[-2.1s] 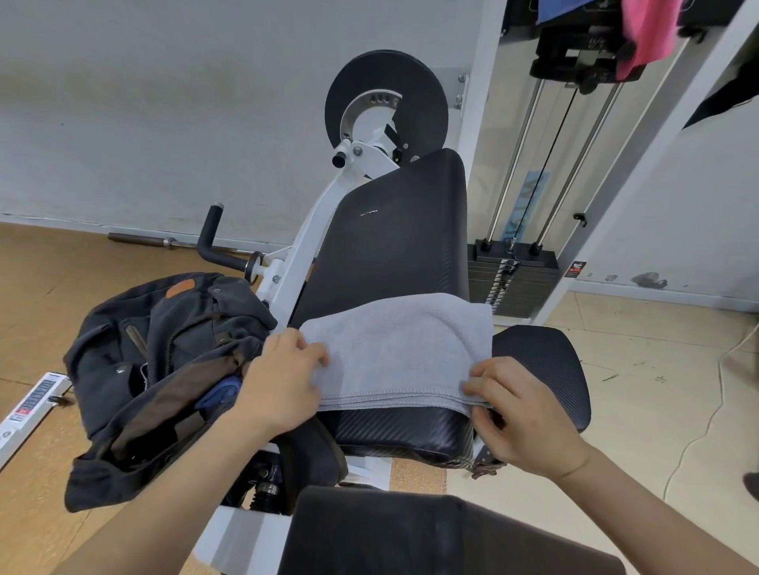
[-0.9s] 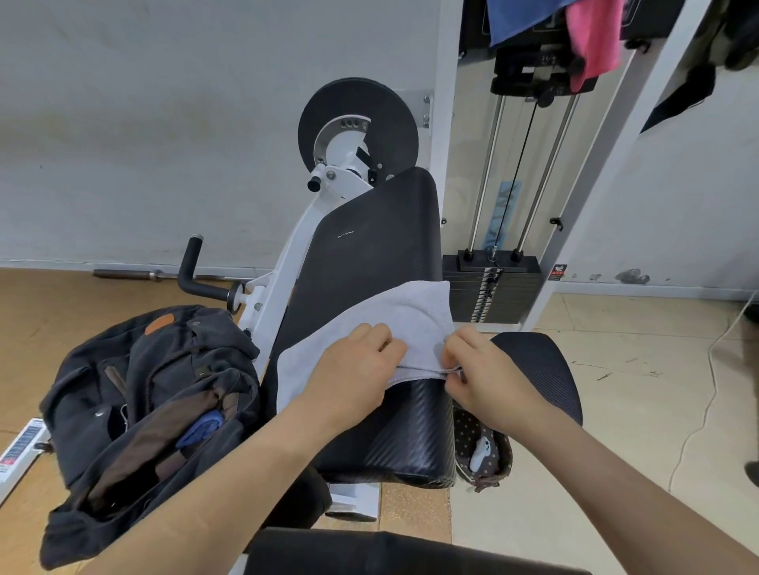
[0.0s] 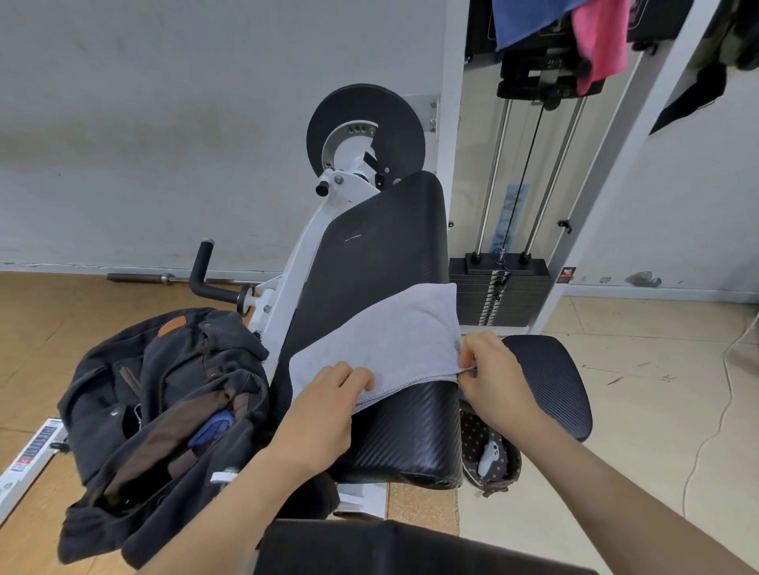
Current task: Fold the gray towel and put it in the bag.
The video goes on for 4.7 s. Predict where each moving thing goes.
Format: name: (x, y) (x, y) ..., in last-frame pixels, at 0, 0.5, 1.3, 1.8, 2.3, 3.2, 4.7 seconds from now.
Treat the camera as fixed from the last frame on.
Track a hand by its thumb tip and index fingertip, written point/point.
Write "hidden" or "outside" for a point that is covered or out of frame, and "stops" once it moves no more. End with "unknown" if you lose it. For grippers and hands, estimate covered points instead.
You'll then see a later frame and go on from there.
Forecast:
gray towel: (382, 341) (380, 346) (394, 344) (392, 348) (386, 351) (382, 349) (405, 316)
left hand: (338, 411)/(369, 387) (361, 409)/(362, 391) (304, 358)/(317, 364) (312, 349)/(299, 352) (311, 357)/(311, 367) (310, 360)/(308, 361) (392, 359)/(387, 310)
right hand: (466, 372)/(465, 367) (460, 376)/(467, 374) (471, 311)/(465, 322) (461, 314)/(472, 314) (459, 365)/(455, 370) (455, 310)/(456, 324) (410, 297)/(394, 285)

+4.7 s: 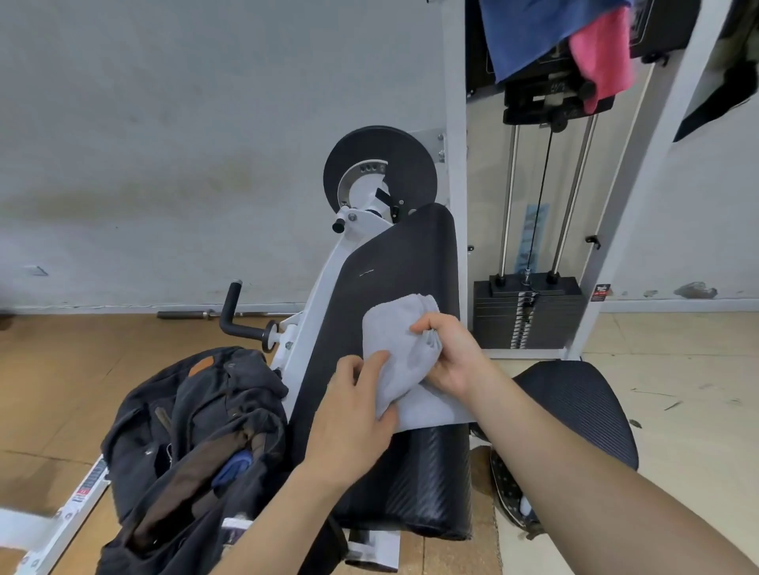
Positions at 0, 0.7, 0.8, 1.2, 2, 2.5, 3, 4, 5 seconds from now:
gray towel: (406, 356) (416, 365) (415, 363) (414, 363) (413, 369) (424, 371) (409, 392) (421, 380) (402, 341)
left hand: (394, 401)/(387, 351) (403, 411)/(424, 345) (407, 410)/(437, 345) (420, 408)/(448, 352) (394, 438)/(442, 386) (382, 418)/(406, 388) (380, 388)/(381, 384) (402, 414)/(402, 357) (391, 365)/(383, 351)
right hand: (410, 336)/(395, 325) (453, 350)/(448, 302) (450, 354)/(453, 312) (446, 343)/(450, 360) (428, 398)/(428, 350) (439, 438)/(431, 406) (440, 401)/(437, 387) (436, 408)/(435, 360) (403, 317)/(396, 325)

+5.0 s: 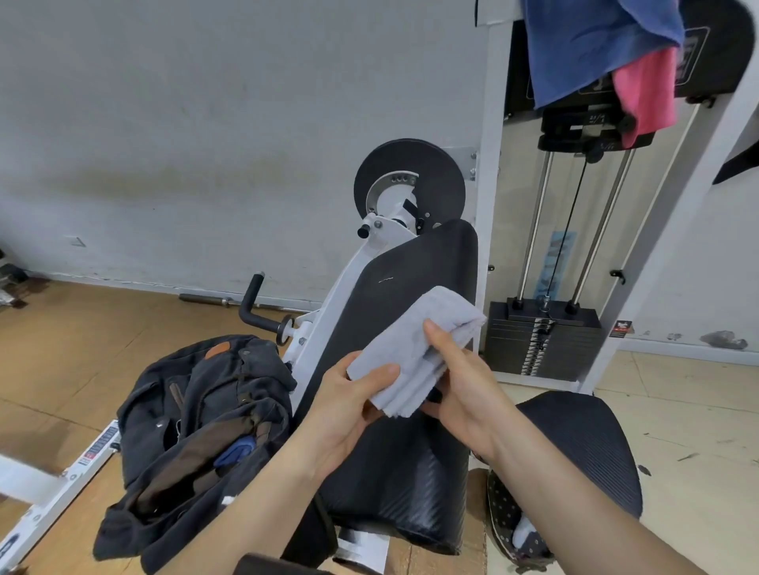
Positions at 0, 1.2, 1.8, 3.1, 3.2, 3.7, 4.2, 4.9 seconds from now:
gray towel: (415, 350) outside (104, 512) hidden hidden hidden hidden hidden
dark gray backpack: (202, 436) (202, 436) (202, 436) (154, 422) (154, 422) (155, 424) (154, 427) (178, 431)
left hand: (402, 371)/(395, 357) outside (91, 427)/(108, 411) (160, 345)/(166, 363) (164, 345)/(170, 360) (168, 350)/(176, 364) (165, 360)/(179, 373) (214, 483)/(240, 439)
right hand: (419, 326)/(411, 333) outside (60, 454)/(97, 468) (171, 418)/(190, 402) (173, 432)/(185, 431) (192, 457)/(204, 427) (178, 460)/(194, 441) (221, 444)/(230, 397)

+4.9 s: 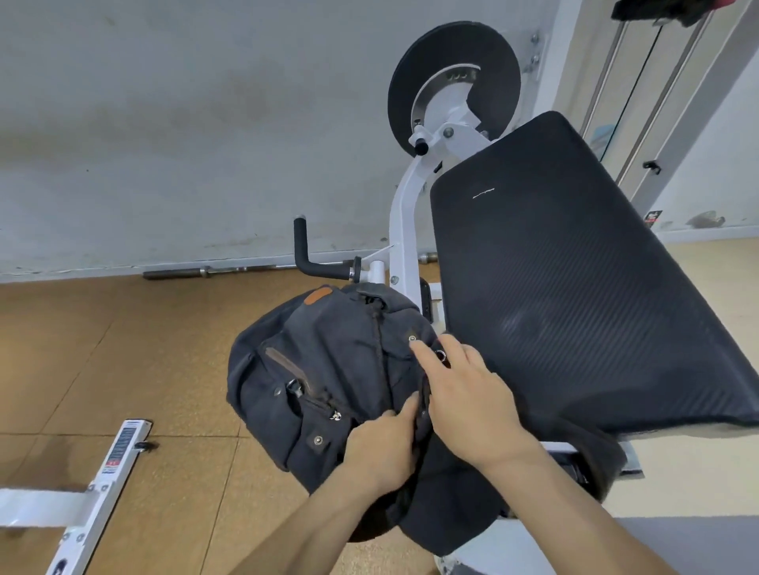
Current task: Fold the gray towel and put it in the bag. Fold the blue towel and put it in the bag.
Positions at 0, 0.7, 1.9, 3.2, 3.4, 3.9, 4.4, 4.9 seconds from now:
dark gray backpack: (356, 397) (361, 403) (337, 396) stops
left hand: (413, 441)/(418, 389) (350, 478)/(344, 467) unknown
right hand: (434, 396)/(418, 343) (472, 358)/(456, 343) unknown

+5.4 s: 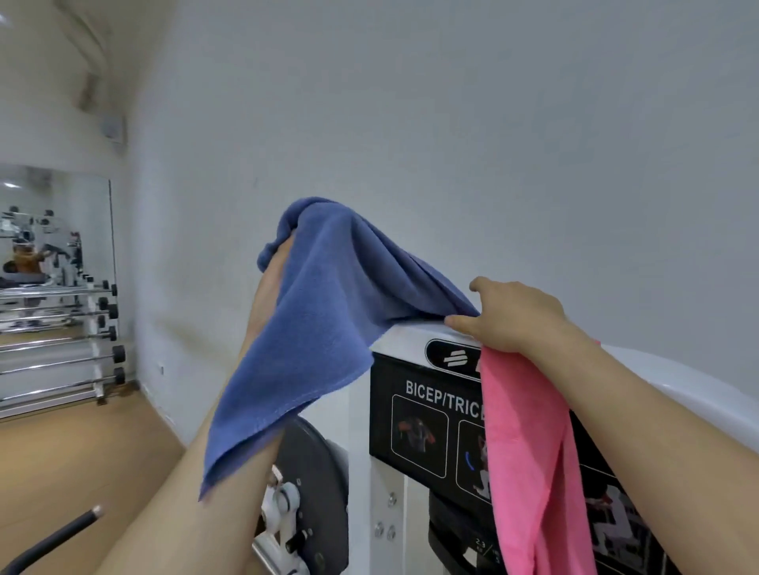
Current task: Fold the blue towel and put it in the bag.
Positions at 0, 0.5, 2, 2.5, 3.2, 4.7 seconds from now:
blue towel: (347, 360) (232, 389) outside outside outside outside
right hand: (449, 313)/(475, 290) (409, 315)/(366, 309) (42, 420)/(44, 452) outside outside outside

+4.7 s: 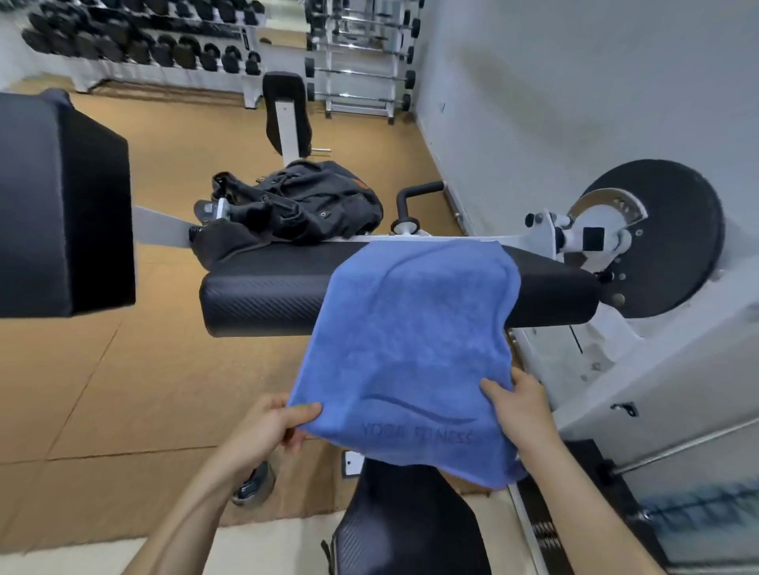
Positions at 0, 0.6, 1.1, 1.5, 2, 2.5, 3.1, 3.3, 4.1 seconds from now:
blue towel: (415, 356) (437, 280) (423, 305) (422, 301) (412, 292) (426, 275) (427, 303) (420, 318) (442, 292)
left hand: (327, 406)/(301, 439) (348, 284)/(362, 280) (377, 253)/(371, 252) (374, 249)/(355, 256) (348, 223)/(340, 219) (329, 249)/(329, 256) (349, 352)/(351, 356) (364, 380)/(348, 403) (344, 417)/(335, 401)
right hand: (486, 385)/(478, 384) (547, 275)/(537, 283) (487, 249)/(480, 243) (469, 236)/(464, 227) (455, 228)/(449, 215) (378, 233)/(360, 233) (345, 249)/(336, 259) (350, 252)/(335, 253) (391, 429)/(369, 384)

